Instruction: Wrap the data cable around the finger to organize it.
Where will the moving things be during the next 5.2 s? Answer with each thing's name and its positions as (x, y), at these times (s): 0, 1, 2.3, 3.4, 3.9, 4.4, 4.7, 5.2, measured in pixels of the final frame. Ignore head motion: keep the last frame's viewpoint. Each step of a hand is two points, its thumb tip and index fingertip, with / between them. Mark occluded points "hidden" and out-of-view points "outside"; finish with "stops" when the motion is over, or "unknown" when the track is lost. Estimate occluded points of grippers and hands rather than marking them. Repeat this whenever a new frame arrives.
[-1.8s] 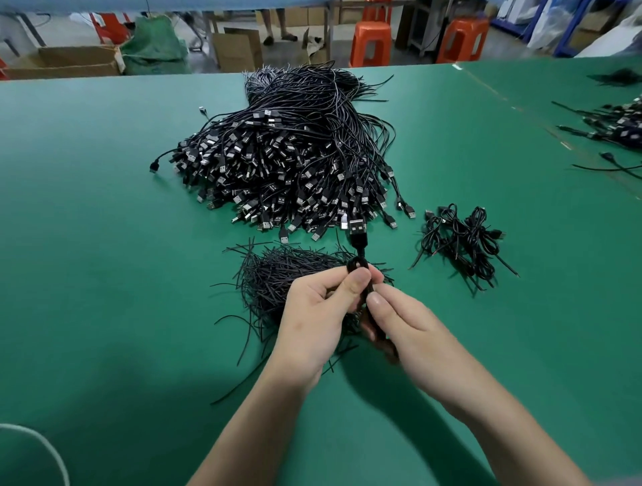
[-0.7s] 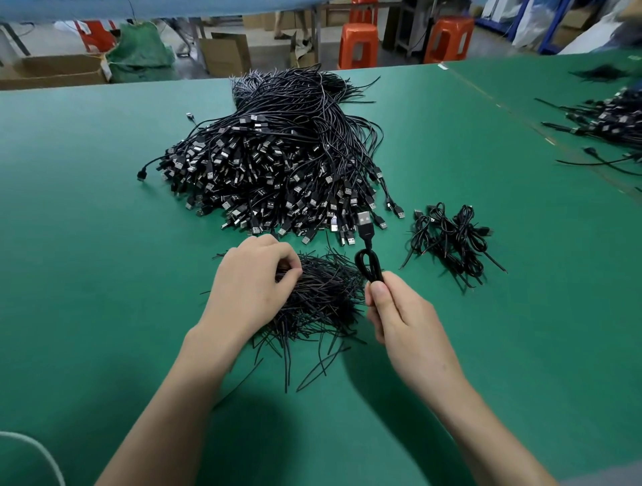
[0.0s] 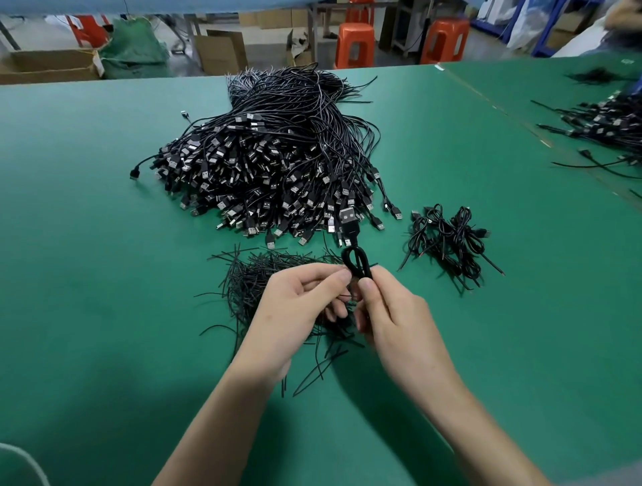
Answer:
black USB data cable: (361, 273) (353, 296) (343, 297) (353, 302) (352, 299) (355, 294) (347, 289) (351, 293)
left hand: (343, 277)/(353, 276) (347, 298)/(352, 300) (348, 293)/(359, 307) (354, 303)/(326, 326) (360, 302)/(350, 302) (363, 308)/(359, 276) (351, 287)/(350, 302) (347, 301)/(350, 268)
right hand: (361, 278)/(362, 306) (351, 292)/(348, 331) (346, 309)/(340, 331) (363, 301)/(367, 315) (367, 292)/(384, 329) (369, 281)/(389, 315) (359, 285)/(387, 318) (365, 291)/(376, 314)

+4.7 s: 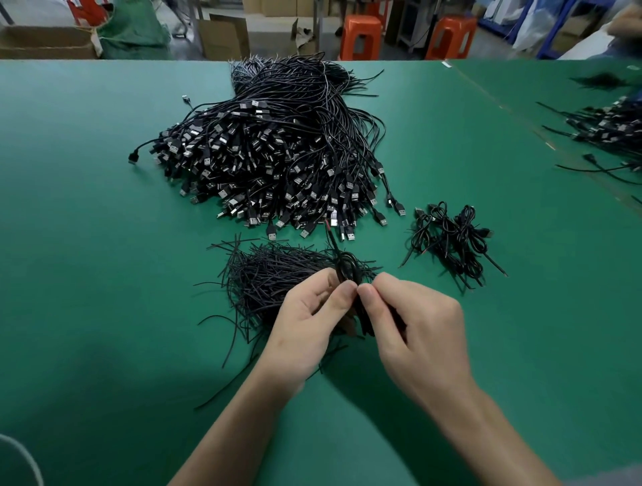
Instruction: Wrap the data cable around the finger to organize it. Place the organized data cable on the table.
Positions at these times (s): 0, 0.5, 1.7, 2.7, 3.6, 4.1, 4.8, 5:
black USB data cable: (353, 284) (357, 288) (357, 294) (343, 308) (458, 214) hidden hidden hidden
black USB data cable: hidden hidden hidden hidden hidden (356, 187) (422, 255) (421, 279)
left hand: (358, 281)/(354, 297) (352, 295)/(357, 262) (356, 289)/(355, 307) (361, 284)/(359, 280) (332, 195)/(322, 186) (360, 196)/(352, 201) (366, 251)/(395, 210) (370, 264)/(388, 255)
right hand: (367, 279)/(394, 314) (371, 286)/(383, 310) (367, 290)/(395, 312) (367, 295)/(373, 308) (450, 211)/(475, 205) (385, 202)/(373, 231) (403, 221)/(401, 262) (407, 245)/(393, 264)

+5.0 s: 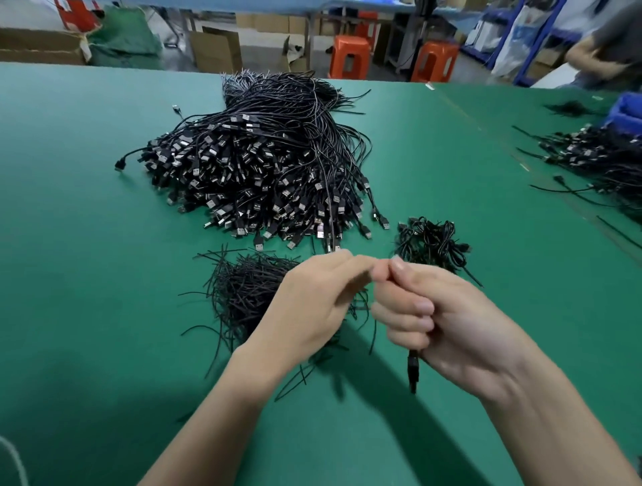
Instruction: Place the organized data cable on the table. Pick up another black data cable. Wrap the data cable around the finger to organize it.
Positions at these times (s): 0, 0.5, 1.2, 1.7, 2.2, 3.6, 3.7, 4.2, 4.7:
black USB data cable: (401, 291) (381, 294) (384, 294) (377, 271) (361, 307) (361, 279) (363, 276) (364, 270) (355, 276)
left hand: (353, 276)/(371, 267) (360, 251)/(343, 257) (350, 243)/(365, 249) (357, 270)/(346, 276) (352, 295)/(360, 296) (349, 291)/(348, 282) (352, 295)/(352, 287) (364, 271)/(378, 280) (359, 277)/(349, 309)
right hand: (388, 258)/(374, 276) (377, 254)/(359, 313) (368, 274)/(346, 320) (363, 272)/(359, 302) (347, 307)/(334, 345) (369, 258)/(325, 275) (366, 258)/(336, 271) (359, 271)/(341, 283) (351, 287)/(355, 315)

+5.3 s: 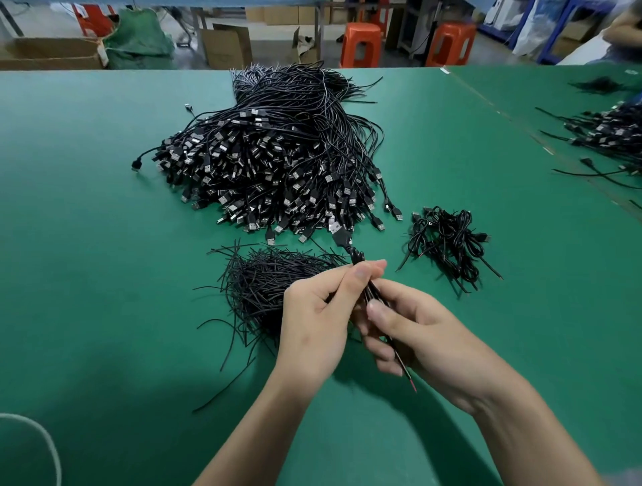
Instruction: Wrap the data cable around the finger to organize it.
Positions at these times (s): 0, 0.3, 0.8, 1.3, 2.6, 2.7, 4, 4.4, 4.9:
black USB data cable: (369, 291) (367, 281) (374, 271) (376, 272) (360, 279) (360, 282) (369, 296) (359, 298) (360, 293)
black twist tie: hidden hidden hidden hidden (352, 293) (353, 295) (382, 303) (375, 305) hidden
left hand: (366, 266)/(385, 267) (362, 266)/(378, 271) (298, 268)/(295, 268) (287, 261)/(287, 265) (351, 293)/(358, 292) (351, 292)/(357, 301) (371, 303)/(364, 323) (368, 301)/(358, 321) (363, 301)/(370, 301)
right hand: (359, 307)/(351, 312) (360, 285)/(358, 308) (374, 279)/(375, 304) (377, 282)/(380, 303) (358, 286)/(355, 319) (358, 291)/(354, 324) (366, 315)/(358, 341) (364, 319)/(374, 291) (362, 289)/(370, 296)

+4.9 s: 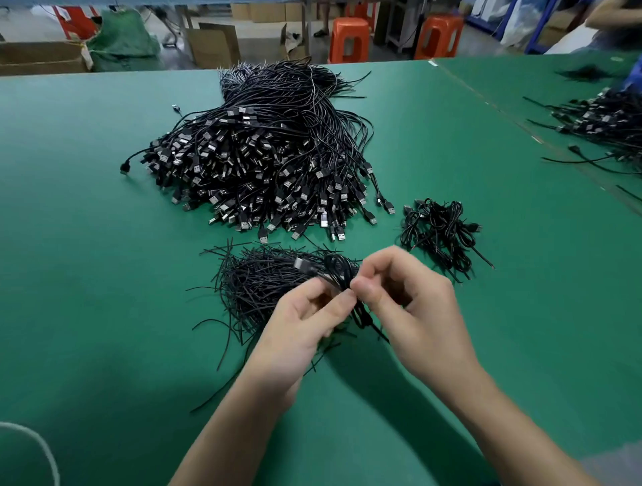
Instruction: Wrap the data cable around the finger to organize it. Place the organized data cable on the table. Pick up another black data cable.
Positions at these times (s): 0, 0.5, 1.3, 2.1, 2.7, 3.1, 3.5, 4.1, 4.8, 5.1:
black USB data cable: (351, 286) (361, 279) (365, 267) (363, 276) (387, 285) (395, 261) (443, 210) hidden hidden hidden
black USB data cable: hidden hidden hidden hidden hidden hidden hidden hidden (350, 218) (349, 240)
left hand: (355, 294)/(362, 293) (363, 271)/(364, 260) (373, 288)/(345, 252) (373, 287)/(356, 263) (355, 262)/(386, 272) (355, 254)/(380, 249) (301, 188)/(308, 177) (300, 180)/(302, 187) (346, 277)/(360, 269) (338, 250)/(359, 270)
right hand: (353, 281)/(361, 288) (372, 249)/(375, 261) (377, 247)/(382, 258) (370, 252)/(374, 263) (381, 269)/(376, 269) (395, 234)/(377, 239) (434, 204)/(438, 203) (399, 230)/(417, 210) (373, 203)/(350, 205) (351, 258)/(338, 270)

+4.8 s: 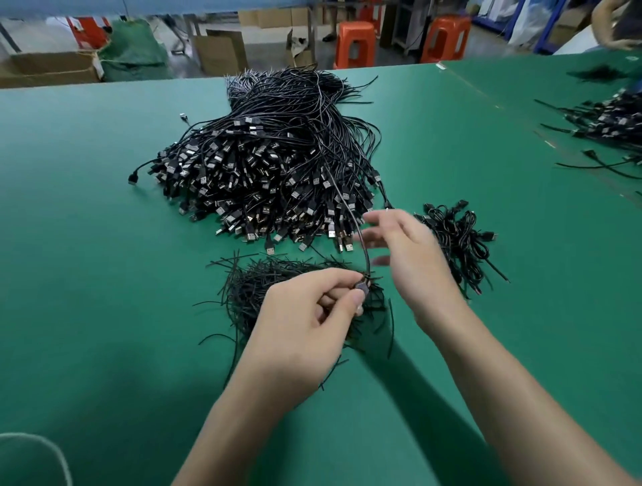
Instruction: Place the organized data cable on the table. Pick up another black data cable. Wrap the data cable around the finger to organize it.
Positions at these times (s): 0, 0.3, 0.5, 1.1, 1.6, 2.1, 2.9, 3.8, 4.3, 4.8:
black USB data cable: (359, 235) (359, 261) (419, 264) (405, 287) (479, 240) (396, 294) (410, 280) (413, 290) (379, 328) (370, 335)
left hand: (355, 296)/(370, 289) (349, 276)/(369, 294) (356, 266)/(378, 247) (394, 245)/(363, 243) (414, 264)/(432, 233) (393, 243)/(378, 252) (388, 304)/(367, 314) (374, 321)/(373, 326) (367, 293)/(377, 312) (357, 299)/(358, 310)
right hand: (383, 217)/(359, 219) (361, 277)/(347, 289) (407, 241)/(394, 300) (404, 265)/(406, 348) (520, 169)/(498, 176) (375, 272)/(354, 319) (409, 246)/(427, 308) (416, 244)/(391, 284) (364, 310)/(365, 350) (352, 305)/(328, 340)

